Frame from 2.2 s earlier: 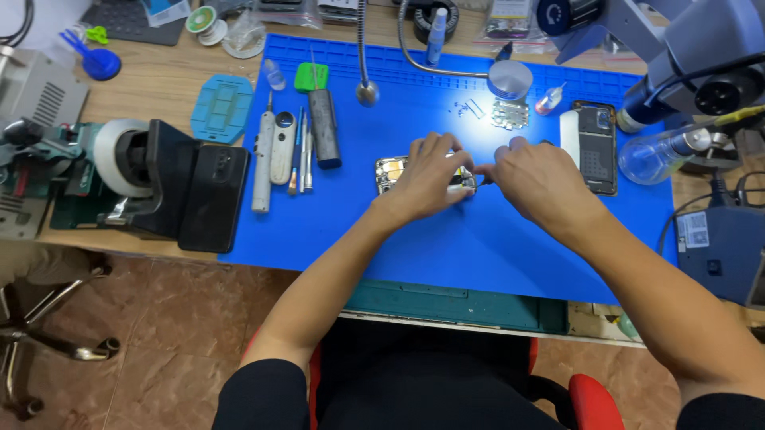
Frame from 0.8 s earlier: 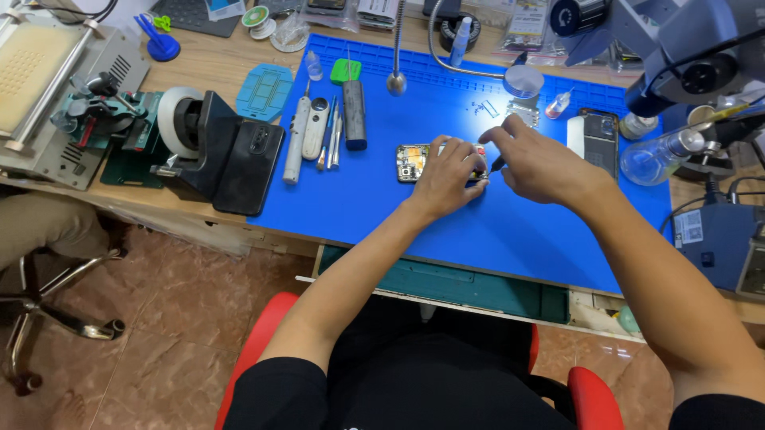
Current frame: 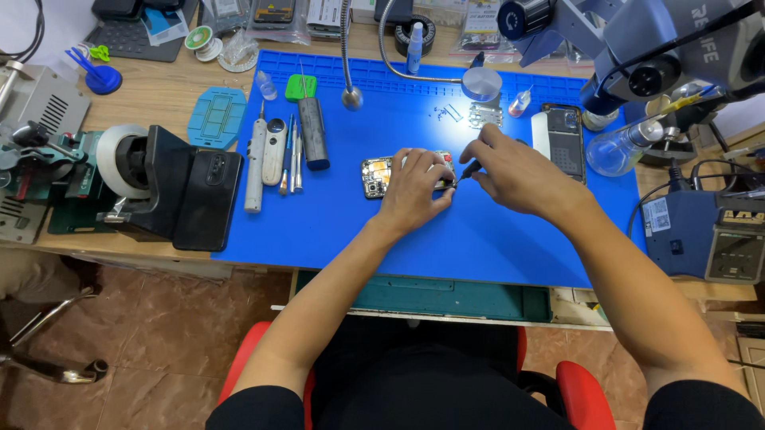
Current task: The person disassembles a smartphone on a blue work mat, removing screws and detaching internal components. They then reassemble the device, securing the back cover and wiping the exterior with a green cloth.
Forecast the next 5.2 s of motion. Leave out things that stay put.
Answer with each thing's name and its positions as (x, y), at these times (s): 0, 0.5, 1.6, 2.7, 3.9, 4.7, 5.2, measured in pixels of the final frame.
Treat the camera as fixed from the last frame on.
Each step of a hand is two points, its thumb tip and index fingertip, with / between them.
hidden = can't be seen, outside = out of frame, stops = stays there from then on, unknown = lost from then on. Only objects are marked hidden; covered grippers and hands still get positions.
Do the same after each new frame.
small gray screwdriver: (471, 170) (480, 168) (503, 178) (527, 154) (460, 167) stops
black RF4 pry tool with metal tip: hidden (520, 148) (520, 148) (520, 148) (525, 149) (503, 148) (489, 153)
left hand: (449, 189)/(448, 177) (452, 185)/(448, 181) (454, 179)/(449, 177) (451, 193)/(446, 153) (446, 192)/(448, 149) (449, 190)/(450, 145) (449, 185)/(449, 140)
right hand: (473, 176)/(471, 156) (469, 184)/(476, 155) (492, 192)/(493, 181) (517, 173)/(524, 167) (507, 158)/(528, 149) (486, 150)/(489, 145) (472, 151)/(478, 146)

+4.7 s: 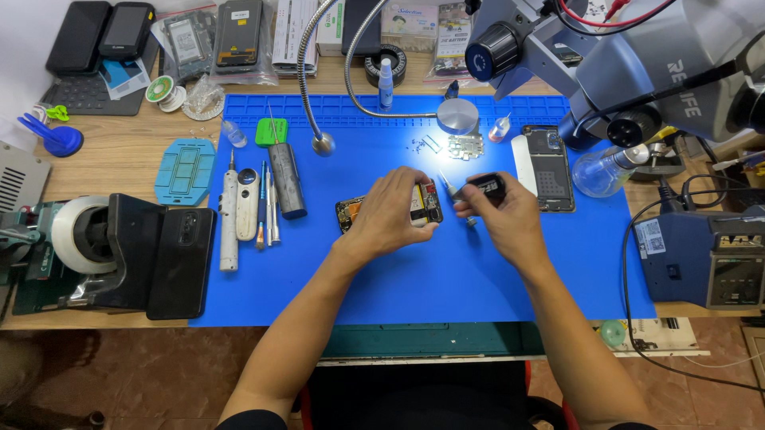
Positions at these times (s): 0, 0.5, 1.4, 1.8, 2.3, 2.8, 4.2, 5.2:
smartphone with exposed internals: (388, 209) (388, 206) (389, 207) (386, 207) (387, 209) (378, 209) (387, 215) (405, 194)
small gray screwdriver: (457, 199) (457, 199) (457, 199) (457, 199) (457, 199) (457, 199) (503, 175) (510, 177)
black RF4 pry tool with metal tip: (482, 190) (469, 193) (465, 195) (498, 191) hidden hidden (498, 198) (498, 198)
small phone speaker module: hidden hidden (431, 202) (431, 202) (448, 189) (454, 184) (449, 175) (449, 175)
left hand: (432, 228)/(428, 184) (431, 225)/(426, 180) (431, 226)/(426, 180) (427, 222)/(422, 183) (427, 228)/(423, 168) (421, 224)/(414, 162) (429, 235)/(425, 195) (401, 222)/(388, 212)
right hand: (465, 188)/(468, 181) (452, 189)/(457, 182) (446, 191)/(452, 185) (483, 185)/(520, 153) (450, 197)/(458, 192) (469, 190)/(473, 174) (499, 184)/(510, 164) (449, 201)/(444, 186)

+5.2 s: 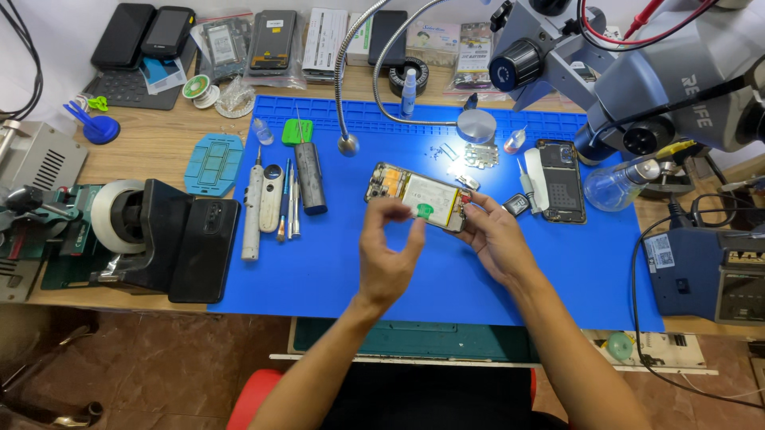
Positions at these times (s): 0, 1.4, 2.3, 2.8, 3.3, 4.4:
smartphone with exposed internals: (423, 198) (401, 193) (399, 197) (403, 195) (407, 198) (408, 202)
left hand: (422, 221)/(410, 211) (420, 206)/(413, 187) (419, 208)/(410, 190) (421, 209)/(415, 188) (420, 215)/(419, 189) (424, 215)/(421, 194)
right hand: (466, 207)/(461, 193) (444, 211)/(449, 215) (445, 217)/(445, 218) (450, 214)/(448, 210) (453, 222)/(449, 221) (455, 233)/(452, 226)

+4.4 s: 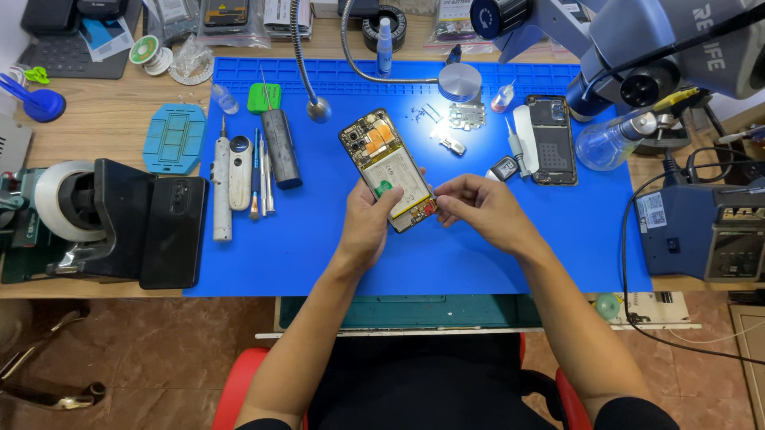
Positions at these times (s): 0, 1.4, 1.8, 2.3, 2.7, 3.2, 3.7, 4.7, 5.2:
smartphone with exposed internals: (388, 170) (408, 185) (411, 184) (407, 180) (380, 168) (401, 171) (391, 155) stops
black RF4 pry tool with metal tip: (503, 170) (503, 170) (503, 170) (503, 170) (502, 172) (497, 178) (464, 183) stops
green square pry card: (264, 98) (264, 98) (264, 98) (264, 98) (264, 98) (264, 98) (264, 98) (264, 98) (283, 127)
left hand: (406, 183)/(403, 161) (410, 210)/(399, 170) (407, 207)/(399, 167) (424, 186)/(398, 146) (352, 146)/(406, 138) (375, 145)/(427, 147) (404, 145)/(411, 139) (400, 130)/(418, 141) (405, 134)/(418, 140)
right hand: (440, 201)/(437, 194) (429, 188)/(427, 180) (431, 189)/(429, 180) (416, 200)/(419, 179) (499, 169)/(511, 148) (485, 173)/(488, 165) (477, 156)/(479, 147) (265, 115)/(251, 70) (262, 88)/(271, 79)

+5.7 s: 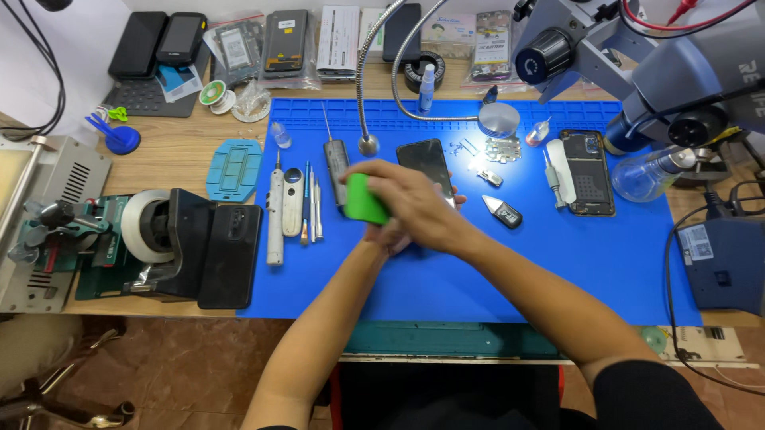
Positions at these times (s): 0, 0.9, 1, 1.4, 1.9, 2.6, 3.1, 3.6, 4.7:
smartphone with exposed internals: (428, 179) (459, 192) (461, 192) (446, 187) (453, 193) (455, 195) (456, 195) (456, 196) (434, 180)
green square pry card: (366, 199) (502, 163) (503, 164) (510, 156) (502, 164) (499, 162) (499, 162) (497, 163) (478, 202)
left hand: (449, 182)/(445, 181) (496, 179)/(485, 201) (497, 179)/(486, 202) (471, 176)/(474, 182) (480, 183)/(480, 189) (483, 188)/(484, 193) (486, 186)/(484, 197) (487, 186)/(483, 201) (405, 149)/(456, 159)
right hand: (374, 179)/(344, 172) (492, 162)/(501, 153) (493, 162)/(503, 152) (501, 175)/(512, 139) (499, 157)/(495, 159) (491, 157)/(493, 155) (493, 158)/(494, 155) (488, 159)/(492, 156) (470, 201)/(471, 200)

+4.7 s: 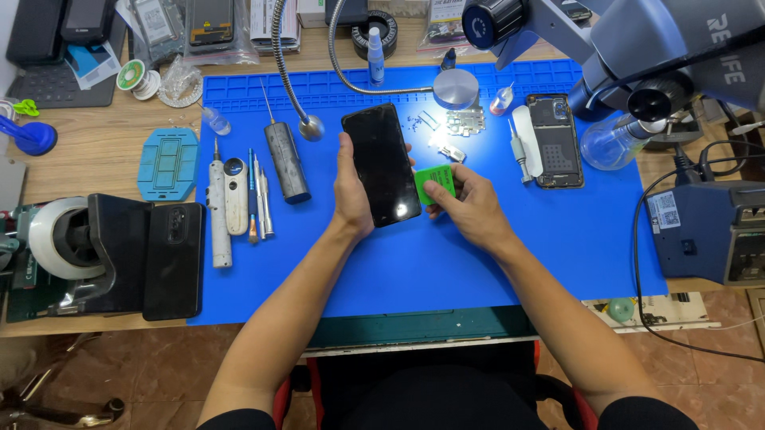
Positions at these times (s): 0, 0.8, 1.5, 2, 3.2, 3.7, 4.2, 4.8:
smartphone with exposed internals: (381, 165) (372, 160) (399, 178) (398, 179) (396, 206) (395, 201) (399, 203) (397, 208)
green square pry card: (435, 184) (445, 197) (451, 144) (448, 144) (461, 161) (466, 157) (470, 161) (489, 160)
left hand: (345, 133)/(405, 139) (329, 130)/(397, 135) (365, 142)/(435, 166) (364, 143)/(434, 167) (403, 153)/(422, 222) (397, 150)/(424, 215) (399, 150)/(428, 215) (403, 164)/(423, 222)
right hand: (425, 183)/(429, 181) (436, 199)/(442, 194) (443, 139)/(445, 131) (439, 141)/(442, 132) (447, 168)/(448, 157) (454, 163)/(451, 154) (459, 169)/(453, 157) (479, 160)/(466, 146)

